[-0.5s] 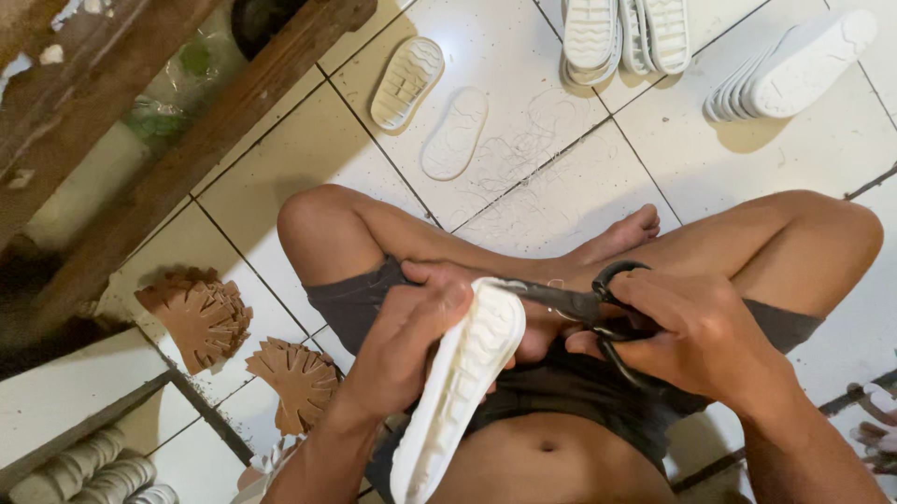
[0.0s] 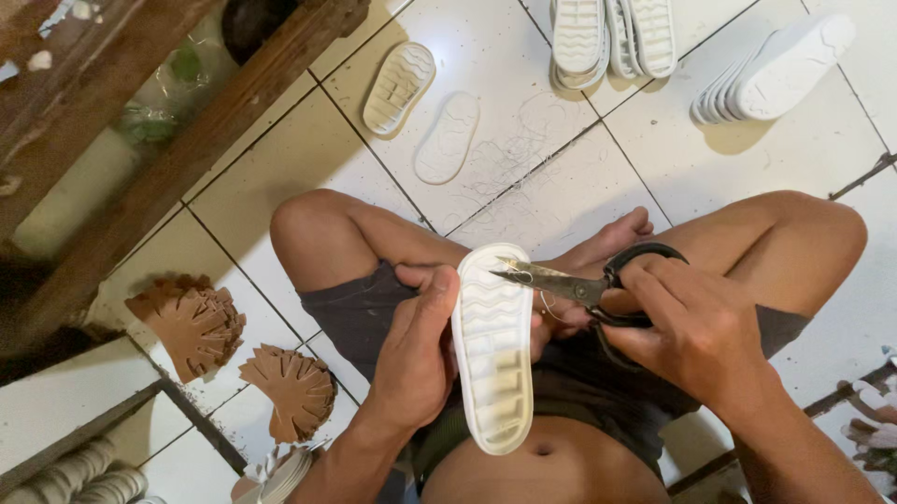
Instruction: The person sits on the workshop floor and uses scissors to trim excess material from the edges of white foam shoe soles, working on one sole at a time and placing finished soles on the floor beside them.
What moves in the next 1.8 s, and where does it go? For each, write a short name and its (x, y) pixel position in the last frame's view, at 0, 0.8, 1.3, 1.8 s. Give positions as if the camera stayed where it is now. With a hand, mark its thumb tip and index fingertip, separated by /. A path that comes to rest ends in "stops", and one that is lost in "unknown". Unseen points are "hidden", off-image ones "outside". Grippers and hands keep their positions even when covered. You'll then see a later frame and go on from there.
white foam shoe sole: (495, 347) (505, 318) (512, 341) (475, 369)
black scissors: (589, 294) (585, 307) stops
left hand: (439, 268)/(521, 294) (448, 307)/(456, 228) (462, 321)/(471, 255) (432, 307)/(491, 288)
right hand: (603, 315)/(626, 290) (581, 341)/(604, 298) (582, 331)/(620, 320) (555, 342)/(576, 307)

